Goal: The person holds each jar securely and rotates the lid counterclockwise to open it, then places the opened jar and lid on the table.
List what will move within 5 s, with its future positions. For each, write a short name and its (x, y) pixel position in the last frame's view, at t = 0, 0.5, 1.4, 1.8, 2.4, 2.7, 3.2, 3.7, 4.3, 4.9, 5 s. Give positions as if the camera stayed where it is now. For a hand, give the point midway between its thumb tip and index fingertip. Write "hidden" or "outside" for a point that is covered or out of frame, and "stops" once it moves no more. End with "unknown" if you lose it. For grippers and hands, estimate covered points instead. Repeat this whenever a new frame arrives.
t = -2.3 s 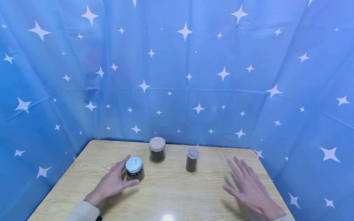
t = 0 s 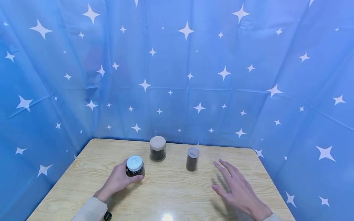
small dark glass jar: (136, 173) (136, 173) (139, 173) (141, 174) (143, 176) (145, 177) (149, 179) (152, 180) (158, 183) (163, 184) (164, 185)
light blue jar lid: (134, 163) (135, 163) (138, 164) (140, 164) (143, 166) (145, 167) (149, 169) (153, 170) (159, 173) (164, 174) (165, 175)
left hand: (142, 168) (143, 169) (145, 170) (148, 170) (151, 172) (153, 173) (158, 175) (161, 178) (167, 179) (172, 181) (172, 181)
right hand: (218, 174) (215, 175) (210, 175) (208, 175) (204, 175) (203, 175) (199, 176) (195, 176) (191, 176) (185, 176) (184, 176)

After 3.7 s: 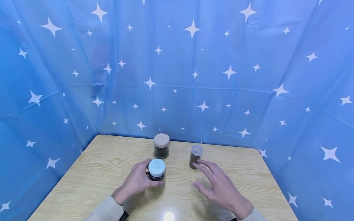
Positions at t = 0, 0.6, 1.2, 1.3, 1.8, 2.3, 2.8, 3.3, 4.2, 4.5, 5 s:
small dark glass jar: (156, 177) (161, 179) (166, 181) (167, 181) (171, 183) (173, 183) (174, 184) (178, 185) (182, 182) stops
light blue jar lid: (157, 167) (162, 169) (167, 171) (168, 171) (173, 173) (177, 174) (179, 176) (183, 178) (189, 177) stops
left hand: (164, 175) (171, 176) (175, 178) (176, 178) (180, 181) (183, 182) (184, 182) (190, 183) (195, 182) (197, 181) (200, 179)
right hand: (198, 174) (194, 173) (188, 174) (187, 173) (182, 174) (179, 175) (178, 177) (179, 178) (184, 176) (186, 175) (186, 174)

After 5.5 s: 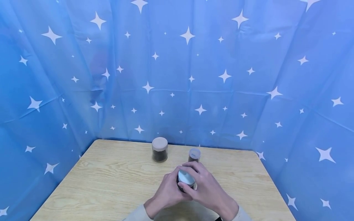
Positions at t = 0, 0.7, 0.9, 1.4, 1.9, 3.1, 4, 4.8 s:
left hand: (196, 183) (194, 183) (194, 184) (197, 187) (198, 190) (195, 183) stops
right hand: (183, 176) (181, 177) (181, 177) (182, 181) (184, 188) (185, 175) stops

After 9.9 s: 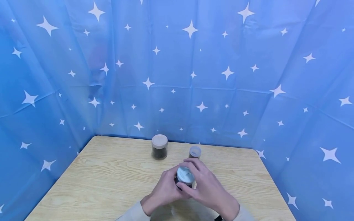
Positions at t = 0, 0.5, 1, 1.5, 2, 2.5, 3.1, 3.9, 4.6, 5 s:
right hand: (183, 175) (184, 175) (184, 175) (185, 178) (187, 181) (186, 181) (183, 175) (183, 177) (184, 178) (187, 184)

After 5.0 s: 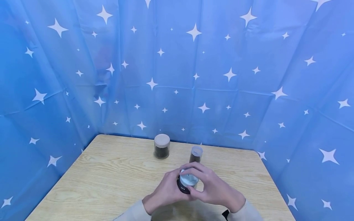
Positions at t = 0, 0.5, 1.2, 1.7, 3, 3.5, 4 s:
right hand: (189, 182) (190, 184) (190, 187) (186, 176) (186, 172) (186, 174) (189, 180)

